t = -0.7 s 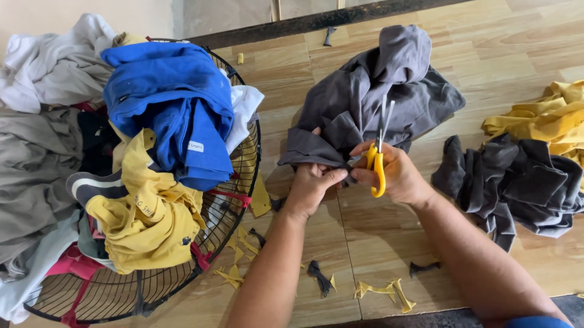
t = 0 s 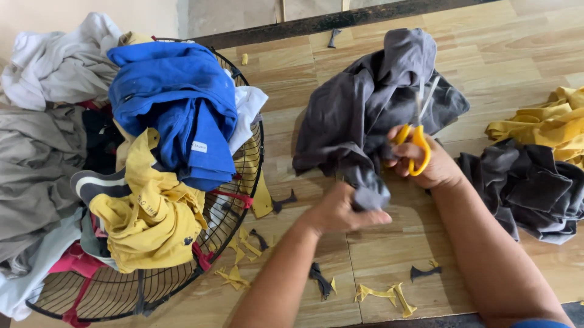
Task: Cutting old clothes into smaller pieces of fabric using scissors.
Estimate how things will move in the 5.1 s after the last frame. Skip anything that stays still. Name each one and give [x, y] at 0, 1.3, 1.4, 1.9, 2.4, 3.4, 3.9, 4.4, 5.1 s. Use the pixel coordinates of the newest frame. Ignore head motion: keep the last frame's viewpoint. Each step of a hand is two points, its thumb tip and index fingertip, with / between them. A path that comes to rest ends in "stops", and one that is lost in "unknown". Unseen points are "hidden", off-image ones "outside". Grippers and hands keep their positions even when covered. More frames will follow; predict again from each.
yellow-handled scissors: [417, 135] [383, 161] [409, 154] [465, 132] [420, 116] [532, 68] [461, 105] [393, 88] [407, 130]
large grey garment: [376, 102] [383, 99] [383, 99] [379, 100] [369, 108] [407, 106] [392, 134] [359, 123] [345, 88]
small dark grey fabric piece: [367, 182] [380, 198] [393, 187] [445, 164] hidden hidden hidden hidden hidden
left hand: [387, 219]/[382, 211] [326, 150]/[310, 135] [336, 152]/[313, 131] [337, 162]/[338, 153] [293, 140]/[294, 133] [308, 155]/[300, 144] [331, 160]/[317, 143] [314, 147]/[293, 131] [311, 148]/[272, 128]
right hand: [397, 150]/[394, 134] [383, 179]/[377, 150] [408, 170]/[402, 135] [474, 148]/[480, 114] [418, 128]/[426, 107] [493, 73]/[507, 59] [435, 132]/[470, 85] [392, 102]/[396, 80] [391, 153]/[409, 114]

